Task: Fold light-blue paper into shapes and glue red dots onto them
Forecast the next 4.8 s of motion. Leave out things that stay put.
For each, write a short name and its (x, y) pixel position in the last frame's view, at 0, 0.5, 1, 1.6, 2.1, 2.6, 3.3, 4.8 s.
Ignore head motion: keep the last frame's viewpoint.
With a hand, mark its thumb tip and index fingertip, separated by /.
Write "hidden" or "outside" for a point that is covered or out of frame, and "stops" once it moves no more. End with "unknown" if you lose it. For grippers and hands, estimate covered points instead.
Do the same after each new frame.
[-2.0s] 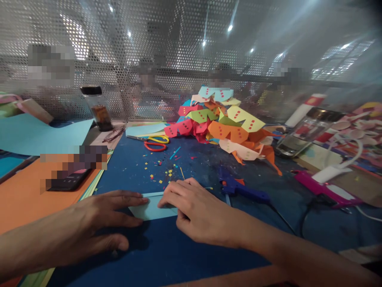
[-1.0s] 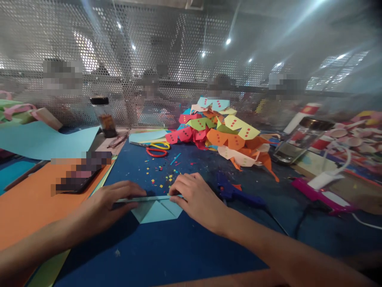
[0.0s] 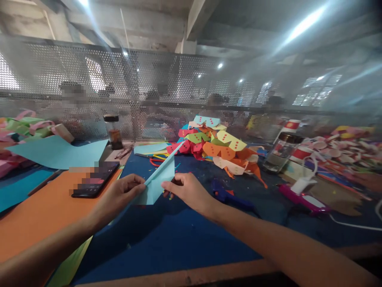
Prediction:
folded light-blue paper: (156, 182) (137, 163) (136, 160) (138, 156) (141, 159) (144, 162) stops
scissors with red and yellow handles: (155, 158) (155, 158) (158, 161) (179, 170) (177, 185) (176, 188) stops
left hand: (150, 184)/(146, 189) (134, 168)/(130, 171) (131, 166)/(129, 169) (129, 163)/(129, 167) (132, 166)/(131, 170) (135, 168)/(135, 172) stops
right hand: (161, 184)/(164, 192) (165, 155)/(164, 158) (154, 159)/(155, 155) (179, 181)/(175, 178) (176, 196)/(183, 195) (176, 199)/(184, 198) (177, 199)/(184, 199) (179, 196)/(184, 199)

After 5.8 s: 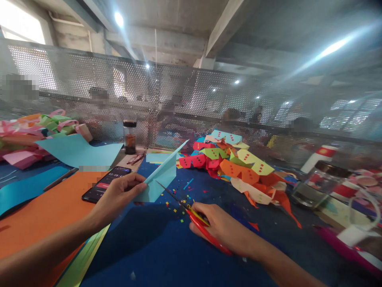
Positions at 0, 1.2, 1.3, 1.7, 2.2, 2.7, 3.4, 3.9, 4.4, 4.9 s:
folded light-blue paper: (161, 177) (159, 176) (159, 176) (159, 176) (160, 176) (153, 168) (154, 172) stops
scissors with red and yellow handles: (192, 213) (190, 212) (190, 212) (190, 211) (189, 213) (197, 213) (172, 167) (170, 167) (172, 166) (171, 164)
left hand: (150, 182)/(148, 187) (149, 181)/(147, 187) (149, 181)/(147, 187) (149, 182)/(147, 188) (149, 183)/(147, 188) (145, 176)/(142, 179) stops
right hand: (191, 223)/(201, 227) (188, 224)/(199, 227) (189, 224)/(199, 228) (189, 224)/(197, 227) (193, 222)/(192, 225) (193, 219)/(198, 219) (167, 167)/(169, 162) (167, 165)/(169, 160) (170, 172)/(171, 166) (170, 172)/(170, 166)

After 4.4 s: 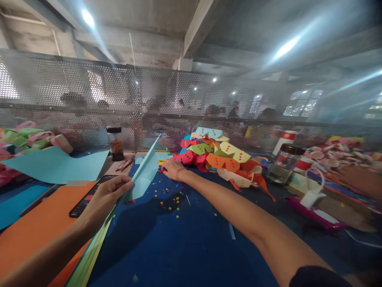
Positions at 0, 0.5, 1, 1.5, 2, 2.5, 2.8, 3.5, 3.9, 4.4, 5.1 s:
folded light-blue paper: (144, 174) (143, 175) (144, 174) (147, 179) (163, 216) (163, 239) (163, 241) (164, 241) (164, 243) (167, 238) (169, 236)
left hand: (138, 181)/(135, 186) (137, 181)/(135, 185) (139, 181)/(134, 184) (141, 187)/(137, 190) (157, 216)/(148, 222) (157, 232)/(151, 238) (155, 234)/(153, 229) (152, 232)/(151, 237) (151, 233)/(156, 243) (159, 240)/(164, 249) (168, 238)/(168, 245)
right hand: (162, 173)/(162, 167) (161, 173)/(160, 166) (161, 175)/(160, 170) (166, 181)/(168, 182) (184, 233)/(179, 225) (175, 251)/(175, 248) (176, 254)/(176, 250) (175, 252)/(177, 251) (173, 249)/(176, 251) (176, 246)/(176, 249) (175, 244)/(177, 248)

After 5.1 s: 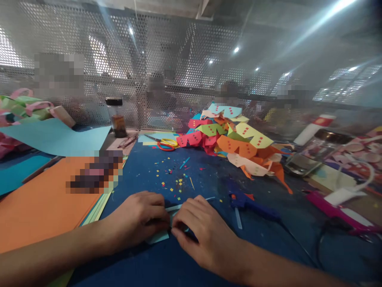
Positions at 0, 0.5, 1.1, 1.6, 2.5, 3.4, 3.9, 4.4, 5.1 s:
left hand: (168, 220)/(167, 227) (164, 218)/(167, 225) (162, 216)/(167, 223) (162, 216)/(167, 223) (162, 218)/(165, 225) (164, 217)/(165, 223) (163, 216)/(164, 222) (160, 216)/(163, 226) (162, 224)/(164, 230)
right hand: (175, 228)/(176, 232) (177, 222)/(176, 227) (176, 220)/(178, 227) (179, 220)/(180, 227) (178, 224)/(180, 230) stops

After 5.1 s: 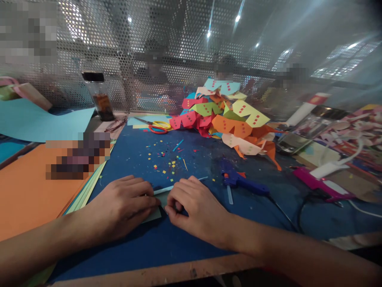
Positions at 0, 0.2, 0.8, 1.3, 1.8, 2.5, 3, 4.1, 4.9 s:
right hand: (170, 205)/(174, 210) (170, 205)/(174, 210) (171, 205)/(173, 209) (170, 200)/(164, 205) (171, 207)/(165, 210) (174, 216)/(171, 217) (177, 220)/(175, 220) (175, 211)/(166, 211) (178, 219)/(174, 221)

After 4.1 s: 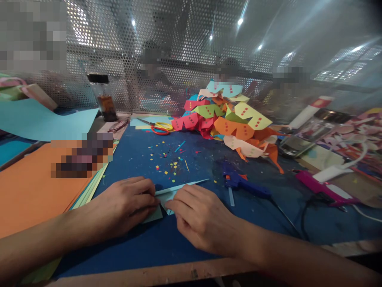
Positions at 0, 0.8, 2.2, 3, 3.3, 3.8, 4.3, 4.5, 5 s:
folded light-blue paper: (162, 199) (163, 200) (162, 206) (156, 206) (156, 205) (156, 204) stops
left hand: (154, 204)/(156, 211) (154, 203)/(157, 210) (157, 214)/(152, 220) (148, 205)/(150, 212) (149, 206)/(150, 215) (144, 213)/(153, 216) (138, 216)/(153, 219) (139, 214)/(151, 219) (137, 219)/(152, 225)
right hand: (176, 211)/(168, 211) (179, 219)/(175, 222) (172, 200)/(167, 197) (158, 204)/(158, 204) stops

